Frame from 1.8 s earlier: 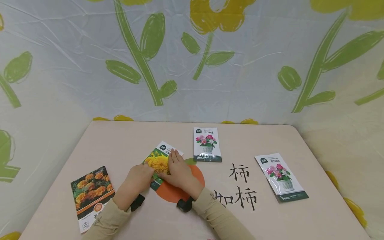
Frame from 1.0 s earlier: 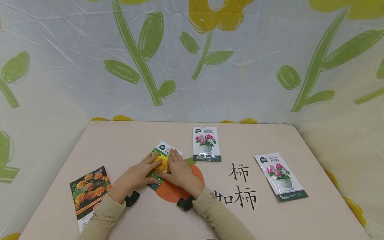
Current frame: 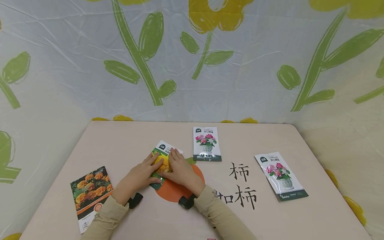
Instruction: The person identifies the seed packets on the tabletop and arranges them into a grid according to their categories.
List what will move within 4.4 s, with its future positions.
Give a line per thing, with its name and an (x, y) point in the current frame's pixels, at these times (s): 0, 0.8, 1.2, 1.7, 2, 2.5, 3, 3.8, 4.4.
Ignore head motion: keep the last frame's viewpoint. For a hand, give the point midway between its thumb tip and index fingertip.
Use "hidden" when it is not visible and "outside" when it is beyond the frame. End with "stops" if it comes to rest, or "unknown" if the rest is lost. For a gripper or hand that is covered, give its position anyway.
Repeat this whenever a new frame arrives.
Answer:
yellow sunflower seed packet: (161, 164) (165, 163) (166, 163) (168, 162) (168, 162) (169, 161) (169, 161) (171, 159) (172, 157)
left hand: (168, 171) (172, 170) (175, 169) (176, 168) (177, 168) (178, 167) (179, 167) (181, 164) (183, 162)

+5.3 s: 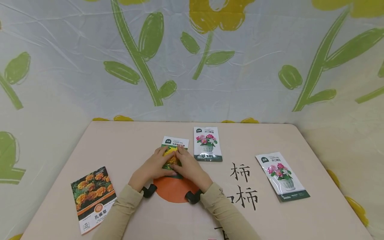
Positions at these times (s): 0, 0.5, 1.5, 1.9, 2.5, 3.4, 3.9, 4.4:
yellow sunflower seed packet: (174, 157) (175, 156) (175, 155) (175, 155) (175, 154) (177, 151) (177, 148) (177, 147)

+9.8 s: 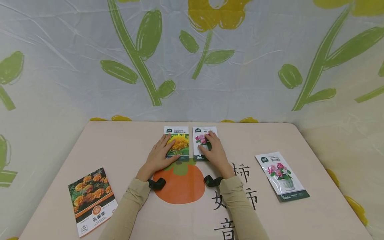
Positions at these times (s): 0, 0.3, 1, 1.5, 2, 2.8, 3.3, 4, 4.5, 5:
right hand: (209, 141) (211, 136) (246, 137) (283, 155) (287, 165) (282, 171) unknown

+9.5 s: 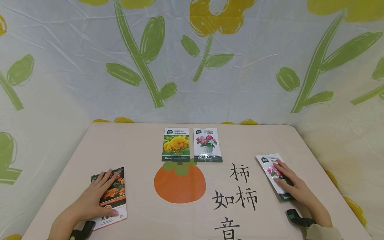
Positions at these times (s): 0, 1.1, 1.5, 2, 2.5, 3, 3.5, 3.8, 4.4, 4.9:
orange marigold seed packet: hidden (112, 197) (113, 197) (115, 197) (117, 196) hidden hidden hidden (123, 195) (124, 195)

